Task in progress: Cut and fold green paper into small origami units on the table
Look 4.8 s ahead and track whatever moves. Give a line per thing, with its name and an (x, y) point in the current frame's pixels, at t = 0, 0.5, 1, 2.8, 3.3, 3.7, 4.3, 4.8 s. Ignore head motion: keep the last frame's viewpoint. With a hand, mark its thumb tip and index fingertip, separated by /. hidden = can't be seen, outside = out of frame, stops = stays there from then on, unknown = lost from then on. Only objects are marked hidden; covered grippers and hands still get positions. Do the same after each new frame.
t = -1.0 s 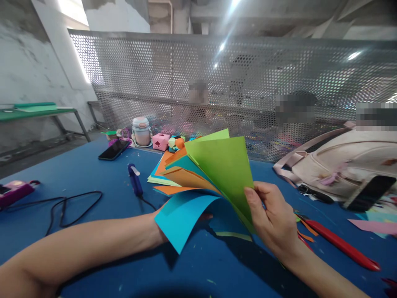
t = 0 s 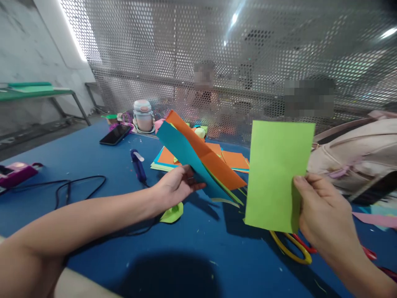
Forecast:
large lime green paper sheet: (278, 176) (243, 227) (242, 247) (242, 247) (242, 247) (219, 201) (228, 200) (202, 197)
stack of blue, orange and green paper: (198, 159) (184, 129) (245, 176) (272, 166) stops
small folded green origami unit: (172, 214) (172, 214) (172, 214) (172, 214) (176, 211) (177, 184) (172, 167) (172, 167)
left hand: (195, 173)/(195, 167) (188, 160)/(185, 154) (222, 192)/(212, 187) (176, 182)/(179, 185) (170, 220)/(173, 219) (170, 191)/(171, 194) (187, 207)/(193, 200) (196, 219)/(206, 207)
right hand: (292, 177)/(292, 177) (246, 202)/(246, 200) (284, 181)/(257, 186) unknown

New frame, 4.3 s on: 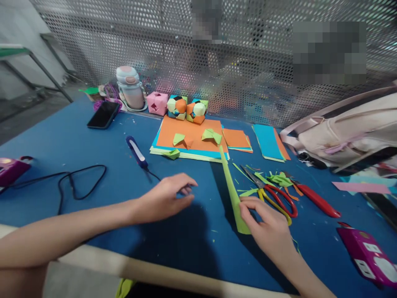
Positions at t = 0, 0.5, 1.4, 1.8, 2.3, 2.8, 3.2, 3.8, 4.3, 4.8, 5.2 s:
large lime green paper sheet: (233, 194) (209, 195) (208, 194) (212, 192) (210, 179) (206, 197) (204, 206) (208, 193) (208, 199) (213, 186) (215, 182)
left hand: (193, 195)/(197, 187) (201, 204)/(209, 193) (201, 200)/(209, 189) (199, 195)/(203, 180) (181, 178)/(188, 168) (164, 192)/(173, 193) (157, 209)/(174, 200) (165, 211)/(180, 205) (163, 208)/(177, 208) (181, 182)/(177, 186) (181, 176)/(177, 179)
right hand: (242, 205)/(238, 211) (229, 204)/(225, 190) (226, 208)/(221, 194) (232, 203)/(229, 185) (226, 222)/(205, 211) (237, 240)/(225, 215) (250, 226)/(227, 216) (244, 216)/(232, 209) (244, 217)/(231, 210) (237, 200)/(240, 210) (240, 193)/(238, 190)

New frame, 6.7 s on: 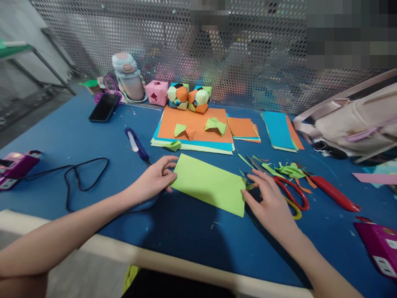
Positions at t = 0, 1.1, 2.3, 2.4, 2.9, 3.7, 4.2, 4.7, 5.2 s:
large lime green paper sheet: (210, 184) (208, 184) (205, 202) (205, 206) (199, 213) (215, 200) (210, 210) (211, 200) (206, 208)
left hand: (179, 175)/(180, 160) (177, 182)/(180, 165) (172, 181)/(174, 189) (172, 181)/(173, 187) (170, 179)/(170, 184) (201, 214)/(207, 195) (200, 217)/(205, 195) (200, 219)/(207, 193) (192, 212)/(190, 189)
right hand: (245, 189)/(246, 177) (228, 205)/(222, 200) (219, 183)/(214, 162) (220, 184)/(216, 160) (208, 175)/(208, 152) (224, 172)/(224, 168) (232, 194)/(223, 190) (230, 190)/(229, 182) (237, 202)/(224, 202)

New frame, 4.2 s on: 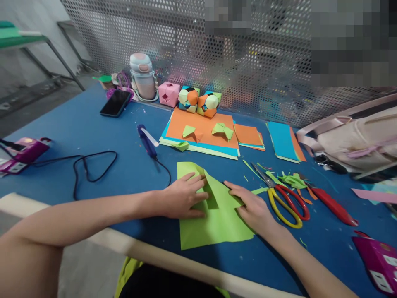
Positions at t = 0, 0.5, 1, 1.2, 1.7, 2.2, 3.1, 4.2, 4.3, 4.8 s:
large lime green paper sheet: (214, 211) (215, 202) (210, 209) (208, 210) (205, 211) (202, 212) (213, 206) (210, 220) stops
left hand: (205, 217)/(210, 196) (205, 220)/(212, 194) (197, 212)/(195, 189) (185, 199)/(190, 179) (180, 177)/(179, 169) (178, 163)/(179, 167) (183, 162)/(188, 164) (180, 176)/(179, 179) (181, 172)/(180, 176) (180, 168)/(181, 173)
right hand: (237, 198)/(229, 193) (235, 193)/(234, 186) (242, 205)/(229, 204) (242, 208)/(223, 200) (235, 216)/(216, 208) (230, 222)/(212, 217) (237, 218)/(218, 207) (235, 225)/(218, 218) (234, 223)/(216, 215) (226, 232)/(214, 226)

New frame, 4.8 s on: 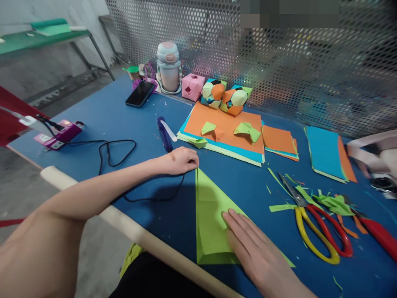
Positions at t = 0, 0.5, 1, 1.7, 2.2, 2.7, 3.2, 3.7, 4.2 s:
left hand: (194, 165)/(195, 170) (192, 165)/(197, 170) (192, 165)/(198, 171) (194, 166)/(198, 170) (195, 166)/(198, 169) (194, 165)/(198, 169) (191, 161)/(198, 165) (206, 200)/(204, 199) (205, 199)/(206, 194)
right hand: (237, 244)/(224, 234) (236, 251)/(217, 236) (234, 251)/(216, 237) (233, 253)/(216, 238) (232, 254)/(213, 239) (234, 254)/(213, 240) (233, 255)/(213, 240) (232, 254)/(212, 241) (230, 254)/(212, 241)

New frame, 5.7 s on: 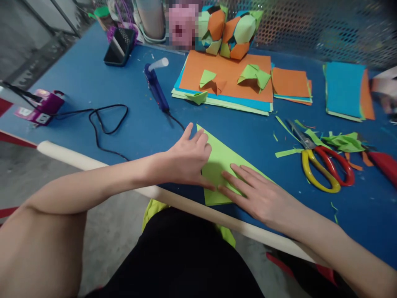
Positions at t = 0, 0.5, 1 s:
large lime green paper sheet: (222, 168) (226, 170) (231, 175)
left hand: (214, 187)/(208, 153) (211, 200)/(210, 151) (210, 196)/(216, 145)
right hand: (238, 196)/(219, 186) (240, 207)/(228, 200) (173, 138)/(188, 120)

